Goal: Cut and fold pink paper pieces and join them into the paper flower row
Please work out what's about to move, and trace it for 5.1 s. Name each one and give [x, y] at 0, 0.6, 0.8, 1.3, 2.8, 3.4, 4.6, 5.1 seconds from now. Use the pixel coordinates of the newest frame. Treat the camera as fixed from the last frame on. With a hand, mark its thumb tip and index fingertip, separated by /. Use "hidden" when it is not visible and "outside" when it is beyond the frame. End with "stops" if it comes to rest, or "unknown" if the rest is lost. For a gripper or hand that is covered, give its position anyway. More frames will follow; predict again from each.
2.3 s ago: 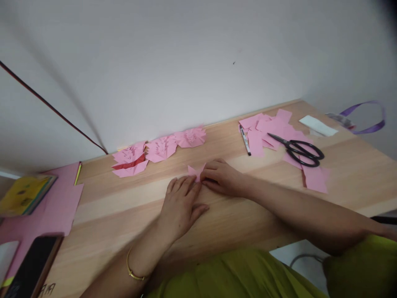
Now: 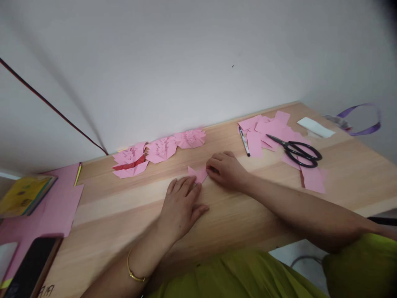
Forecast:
left hand: [206, 206]/[202, 187] [206, 206]/[202, 186] [207, 207]/[202, 186] [206, 207]/[202, 185] [206, 206]/[202, 185] [206, 206]/[202, 186] [206, 205]/[202, 187] [196, 192]/[192, 182]
right hand: [208, 170]/[209, 171] [207, 173]/[207, 174] [205, 178]/[205, 179] [203, 180]/[203, 181] [205, 181]/[204, 182] [207, 177]/[206, 179] [204, 182]/[203, 178] [203, 184]/[202, 177]

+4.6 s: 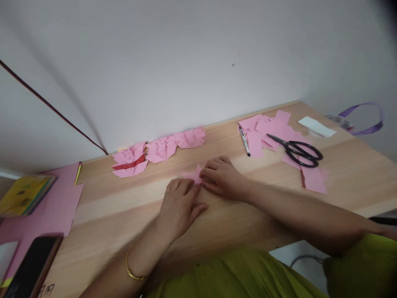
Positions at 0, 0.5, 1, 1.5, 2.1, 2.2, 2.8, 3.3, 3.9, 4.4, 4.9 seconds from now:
left hand: [206, 205]/[201, 187] [195, 192]/[192, 182] [198, 196]/[194, 191] [200, 198]/[200, 189] [197, 195]/[197, 186] [199, 197]/[200, 188] [196, 194]/[196, 186] [195, 192]/[193, 182] [197, 194]/[194, 181] [200, 198]/[195, 180] [201, 200]/[197, 182]

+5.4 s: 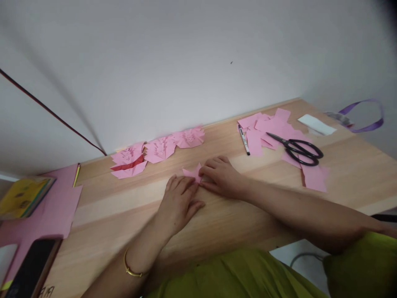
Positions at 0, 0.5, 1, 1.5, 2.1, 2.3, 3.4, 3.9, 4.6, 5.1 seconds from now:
left hand: [203, 203]/[200, 185] [204, 204]/[202, 185] [200, 198]/[195, 179] [201, 200]/[196, 181] [200, 199]/[196, 182] [198, 197]/[193, 182] [199, 198]/[198, 186] [198, 197]/[195, 184] [199, 198]/[195, 183] [200, 200]/[198, 184]

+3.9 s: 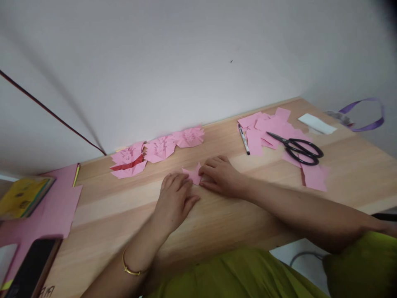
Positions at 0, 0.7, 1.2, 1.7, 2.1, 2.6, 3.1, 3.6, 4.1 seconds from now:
small folded pink paper piece: [194, 175] [195, 175] [194, 175] [194, 174] [194, 174] [194, 174] [192, 176] [194, 176] [178, 164]
left hand: [198, 196]/[195, 183] [198, 197]/[195, 183] [200, 199]/[198, 183] [200, 200]/[197, 182] [199, 199]/[197, 182] [200, 199]/[198, 183] [191, 189]/[186, 175] [189, 189]/[187, 173] [178, 172]/[179, 165]
right hand: [202, 183]/[200, 176] [202, 183]/[201, 176] [201, 183]/[201, 176] [202, 183]/[201, 176] [201, 183]/[201, 176] [202, 182]/[201, 176] [201, 183]/[199, 172] [201, 182]/[204, 177] [181, 170]/[185, 169]

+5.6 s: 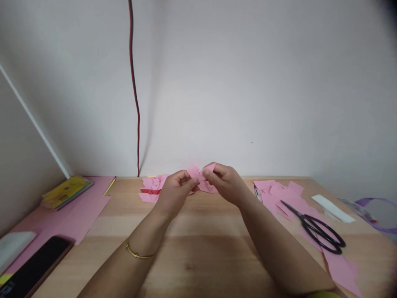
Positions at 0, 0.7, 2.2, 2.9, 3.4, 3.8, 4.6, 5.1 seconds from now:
small folded pink paper piece: [200, 173] [199, 177] [184, 209] stops
left hand: [200, 179]/[195, 185] [199, 181]/[197, 191] [186, 217]/[183, 220] [185, 217]/[181, 221] [186, 218]/[181, 222] [185, 218]/[179, 223] [185, 219]/[181, 219] [185, 218]/[182, 219]
right hand: [203, 173]/[206, 181] [202, 182]/[203, 187] [186, 219]/[187, 218] [184, 217]/[185, 215] [185, 216]/[187, 215] [189, 213]/[191, 214] [188, 219]/[189, 219] [188, 220]/[188, 219]

